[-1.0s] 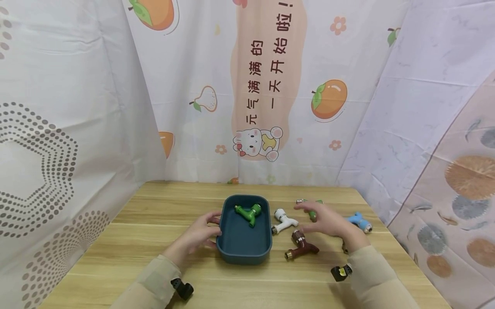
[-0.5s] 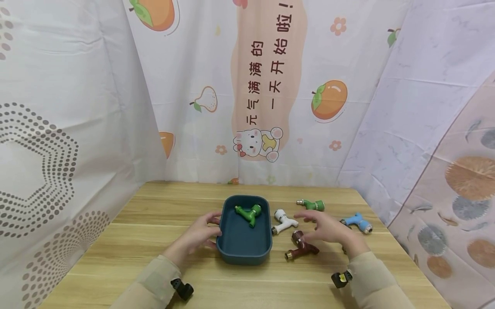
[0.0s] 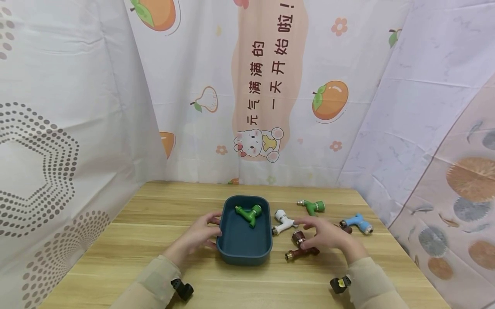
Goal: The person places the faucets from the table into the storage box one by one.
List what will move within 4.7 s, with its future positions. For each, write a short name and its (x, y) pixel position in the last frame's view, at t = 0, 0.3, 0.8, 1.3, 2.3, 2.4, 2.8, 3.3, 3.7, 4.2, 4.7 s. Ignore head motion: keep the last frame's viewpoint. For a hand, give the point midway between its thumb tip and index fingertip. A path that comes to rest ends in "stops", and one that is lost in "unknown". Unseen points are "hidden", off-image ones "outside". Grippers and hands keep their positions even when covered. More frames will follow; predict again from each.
brown faucet: (301, 248) (301, 248) (301, 248) (301, 248) (301, 246) (301, 246) (301, 246) (301, 246) (301, 245) (302, 240) (305, 229)
right hand: (297, 235) (297, 239) (297, 241) (298, 243) (299, 243) (299, 243) (300, 244) (299, 244) (299, 244) (300, 237) (304, 226)

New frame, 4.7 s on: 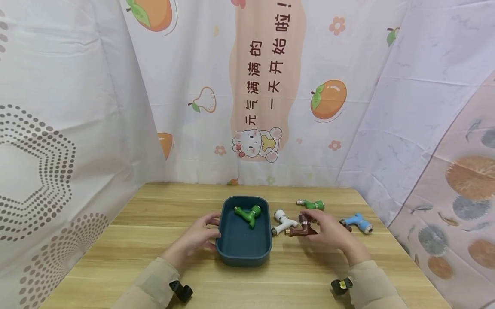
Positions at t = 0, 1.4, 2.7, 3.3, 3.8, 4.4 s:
brown faucet: (305, 229) (309, 219) (293, 207) (288, 202) (283, 199) (275, 197)
right hand: (303, 226) (308, 215) (292, 204) (286, 200) (281, 199) (273, 195)

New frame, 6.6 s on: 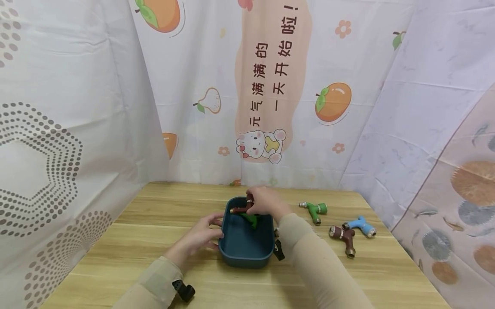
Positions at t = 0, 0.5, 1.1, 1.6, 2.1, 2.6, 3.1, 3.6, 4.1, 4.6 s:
brown faucet: (247, 207) (245, 211) (246, 222) stops
right hand: (244, 207) (243, 212) (242, 208) (242, 208) (245, 205) (252, 201) (262, 197) (273, 196) (287, 198) (305, 198)

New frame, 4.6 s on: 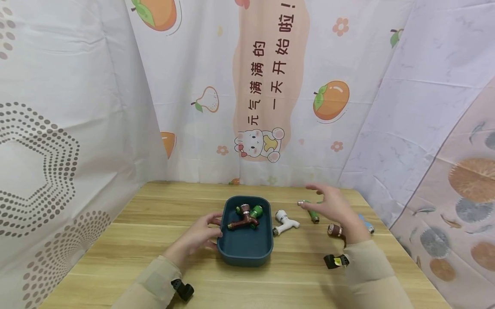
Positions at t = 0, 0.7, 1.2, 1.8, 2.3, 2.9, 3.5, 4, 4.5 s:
right hand: (303, 197) (326, 203) (337, 213) (345, 223) (347, 233) (347, 239) stops

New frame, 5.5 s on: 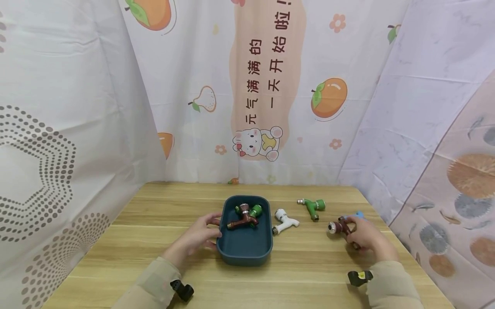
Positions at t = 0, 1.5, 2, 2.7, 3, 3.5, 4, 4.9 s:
brown faucet: (344, 228) (348, 202) (350, 200) (350, 200) (344, 199) (327, 195) (311, 191) (279, 186)
right hand: (348, 232) (348, 200) (351, 198) (351, 196) (345, 196) (328, 194) (312, 191) (279, 188)

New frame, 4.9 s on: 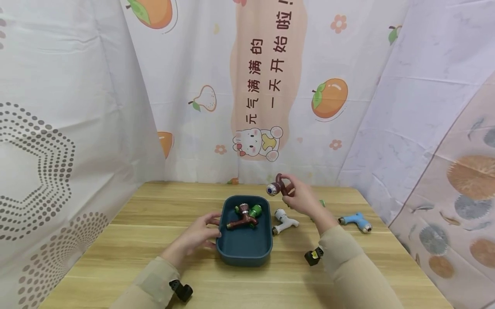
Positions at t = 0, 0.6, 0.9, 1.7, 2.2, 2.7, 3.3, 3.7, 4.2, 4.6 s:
brown faucet: (280, 186) (266, 186) (260, 188) (244, 196) (239, 206) (236, 235) stops
right hand: (280, 188) (265, 187) (259, 190) (243, 196) (240, 207) (240, 207) (240, 201) (248, 194) (260, 188) (268, 185)

